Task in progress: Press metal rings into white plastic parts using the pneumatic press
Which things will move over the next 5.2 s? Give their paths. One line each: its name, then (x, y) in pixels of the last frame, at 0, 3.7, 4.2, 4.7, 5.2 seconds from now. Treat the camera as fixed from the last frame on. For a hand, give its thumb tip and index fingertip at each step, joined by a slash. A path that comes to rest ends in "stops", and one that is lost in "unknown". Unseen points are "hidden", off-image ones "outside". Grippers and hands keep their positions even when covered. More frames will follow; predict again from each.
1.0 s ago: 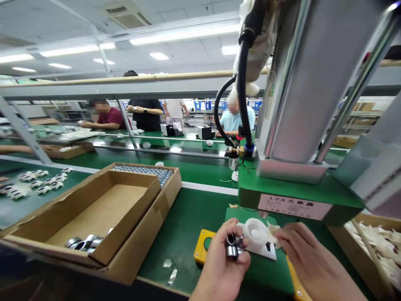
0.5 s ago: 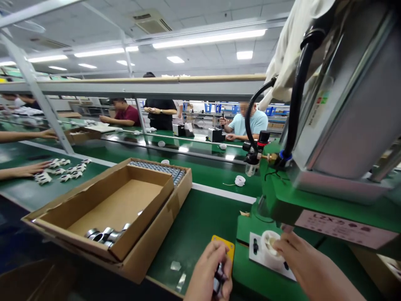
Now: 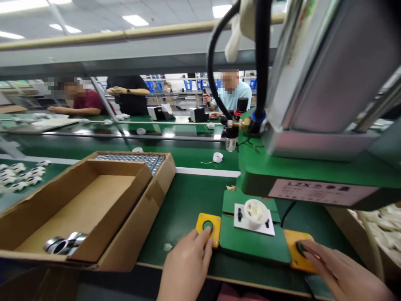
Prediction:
handful of metal rings: hidden (223, 225) (222, 237) (207, 237) (207, 246)
white plastic impeller: hidden hidden (271, 213) (256, 211) (256, 211)
left hand: (209, 240)/(212, 231) (236, 232)/(230, 214) (228, 225)/(232, 228) (217, 232)/(217, 228) (208, 239)/(209, 229)

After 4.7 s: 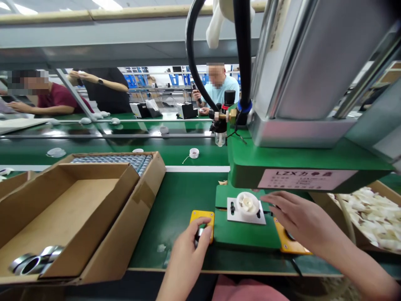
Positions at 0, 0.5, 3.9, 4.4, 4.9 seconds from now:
small shallow cardboard tray: (13, 185) (13, 185) outside (183, 183) (176, 191)
handful of metal rings: (200, 234) (201, 243) outside hidden hidden
white plastic impeller: (247, 203) (247, 203) hidden hidden (225, 231)
left hand: (210, 228)/(210, 223) (201, 236)/(203, 225) outside (158, 205)/(161, 204) (163, 222)/(161, 212)
right hand: (275, 212)/(263, 203) (313, 255)/(290, 233) unknown

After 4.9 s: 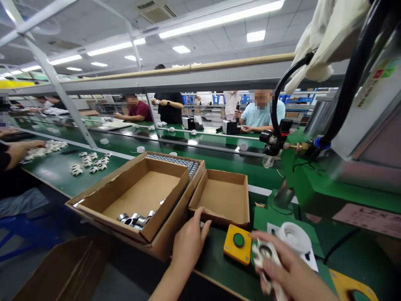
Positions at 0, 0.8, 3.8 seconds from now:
small shallow cardboard tray: (221, 197) (229, 197) (229, 197)
handful of metal rings: hidden (254, 268) (253, 243)
white plastic impeller: (264, 256) (229, 211) (229, 211)
left hand: (206, 222)/(204, 213) (256, 247)/(258, 246) (263, 245)/(258, 238)
right hand: (255, 239)/(248, 224) (300, 281)/(289, 277) (298, 238)/(298, 235)

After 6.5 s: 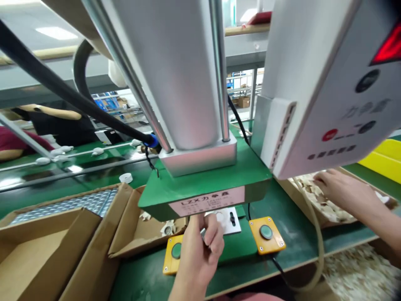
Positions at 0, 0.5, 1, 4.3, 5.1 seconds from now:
handful of metal rings: (206, 239) (191, 255) hidden (169, 265) hidden
left hand: (206, 203)/(212, 225) (194, 243)/(191, 234) (178, 256)/(183, 251) (180, 250)/(183, 245) (176, 260)/(179, 252)

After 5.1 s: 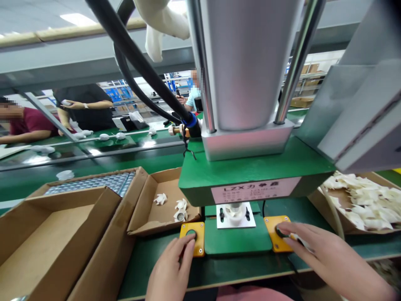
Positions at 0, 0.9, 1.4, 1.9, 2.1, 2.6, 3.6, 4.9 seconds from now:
handful of metal rings: hidden (189, 274) (191, 260) hidden hidden hidden hidden hidden
white plastic impeller: (234, 212) (205, 202) (190, 195) (190, 195) (190, 195) (190, 195) (190, 195) hidden
left hand: (191, 243)/(193, 236) (193, 249)/(198, 243) (188, 249)/(189, 244) (223, 195)/(226, 196) (227, 190)/(227, 186) (220, 202)/(218, 197) (205, 223)/(209, 219) (190, 242)/(192, 237)
right hand: (289, 239)/(279, 229) (193, 212)/(196, 212) (212, 218)/(209, 217) (343, 202)/(336, 195) (351, 196)/(344, 193) (323, 182)/(326, 182) (240, 220)/(230, 214) (280, 236)/(282, 232)

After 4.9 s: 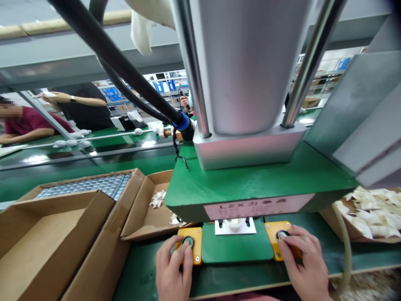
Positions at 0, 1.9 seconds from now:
left hand: (187, 250)/(189, 244) (177, 246)/(176, 241)
right hand: (282, 243)/(285, 240) (328, 188)/(333, 193)

